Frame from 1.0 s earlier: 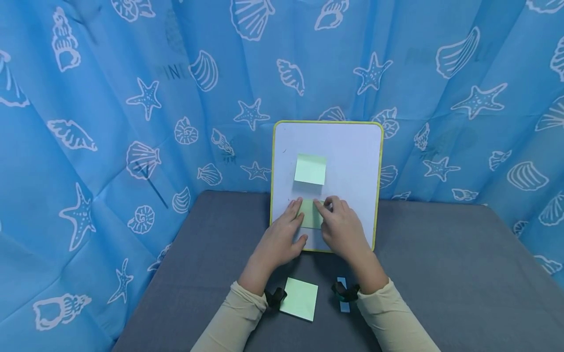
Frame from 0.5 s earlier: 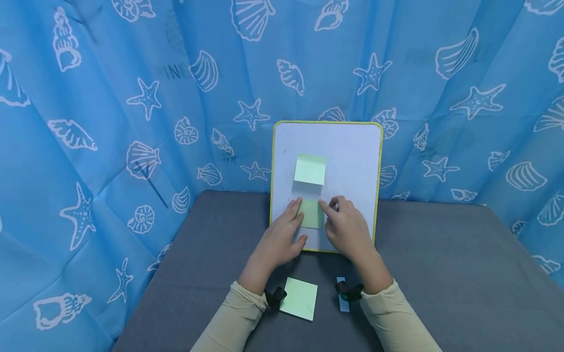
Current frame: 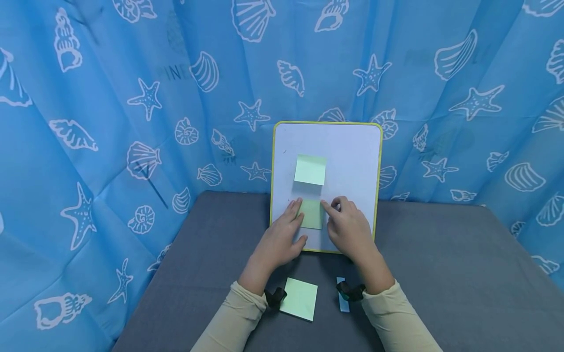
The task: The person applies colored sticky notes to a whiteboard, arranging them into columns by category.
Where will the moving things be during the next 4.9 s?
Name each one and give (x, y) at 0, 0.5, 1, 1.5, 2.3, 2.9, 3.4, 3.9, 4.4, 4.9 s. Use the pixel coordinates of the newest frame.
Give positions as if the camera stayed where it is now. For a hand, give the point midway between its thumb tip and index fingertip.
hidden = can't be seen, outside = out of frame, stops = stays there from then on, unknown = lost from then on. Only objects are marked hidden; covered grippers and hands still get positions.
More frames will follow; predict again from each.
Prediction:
left hand: (310, 224) (311, 225) (310, 225) (310, 225) (315, 225) (316, 226) (321, 229) (331, 243) (343, 259) (350, 273)
right hand: (331, 208) (330, 208) (330, 209) (330, 209) (328, 214) (329, 214) (335, 216) (349, 239) (359, 264) (358, 281)

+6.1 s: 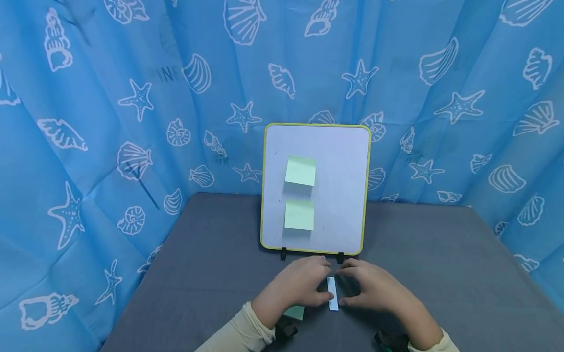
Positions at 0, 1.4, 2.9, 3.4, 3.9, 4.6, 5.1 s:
left hand: (339, 288) (339, 293) (339, 300) stops

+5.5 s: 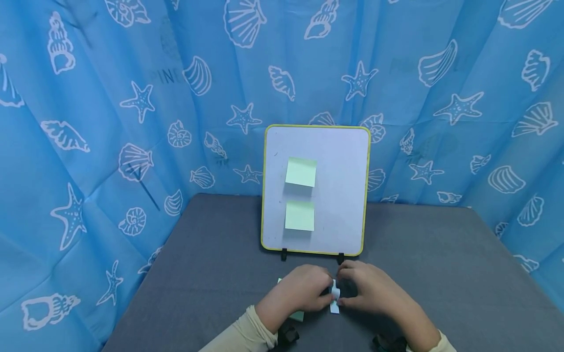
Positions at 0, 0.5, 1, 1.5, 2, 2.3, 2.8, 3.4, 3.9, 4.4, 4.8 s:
narrow light blue sticky note: (336, 291) (335, 286) (333, 284) (336, 284) (339, 284) (339, 284) (339, 283) (340, 282) (339, 281) (340, 277) (340, 275)
left hand: (337, 297) (334, 293) (332, 291) (335, 293) (341, 306) (341, 310) (342, 317) (341, 312) stops
right hand: (342, 295) (340, 288) (341, 288) (345, 282) (347, 280) (348, 280) (348, 280) (348, 279) (348, 278) (351, 272) (353, 269)

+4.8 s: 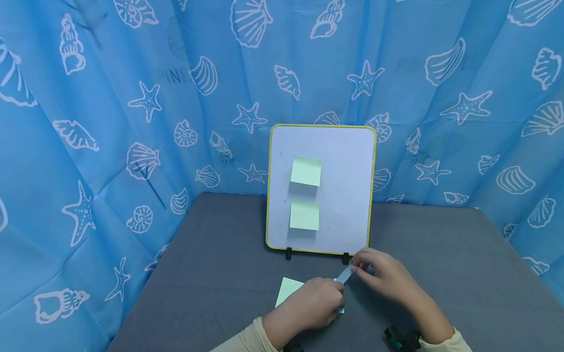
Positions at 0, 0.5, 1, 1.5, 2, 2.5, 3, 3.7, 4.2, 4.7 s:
narrow light blue sticky note: (345, 275) (345, 273) (345, 272) (346, 263) (350, 249) (357, 218) (358, 184) (349, 163) (346, 166) (345, 170)
left hand: (346, 310) (346, 310) (345, 310) (346, 311) (344, 311) (351, 310) (349, 275) (342, 209) (338, 180) (343, 176)
right hand: (358, 269) (360, 268) (361, 266) (362, 263) (367, 252) (375, 222) (376, 188) (367, 165) (363, 168) (359, 175)

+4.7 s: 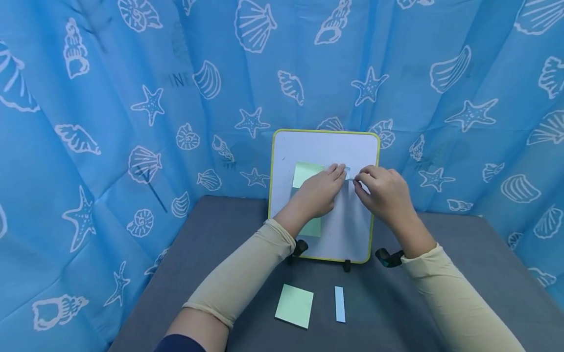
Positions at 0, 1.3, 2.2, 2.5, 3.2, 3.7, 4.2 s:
right hand: (362, 181) (359, 178) (359, 176) (352, 177) (348, 222) (347, 273) (351, 295)

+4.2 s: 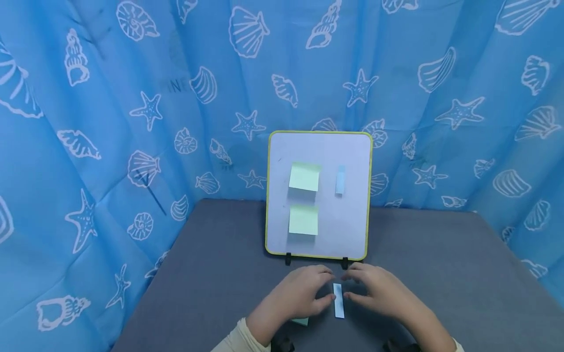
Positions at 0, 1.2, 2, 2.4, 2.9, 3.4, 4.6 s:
left hand: (342, 289) (345, 311) stops
right hand: (348, 291) (348, 309) stops

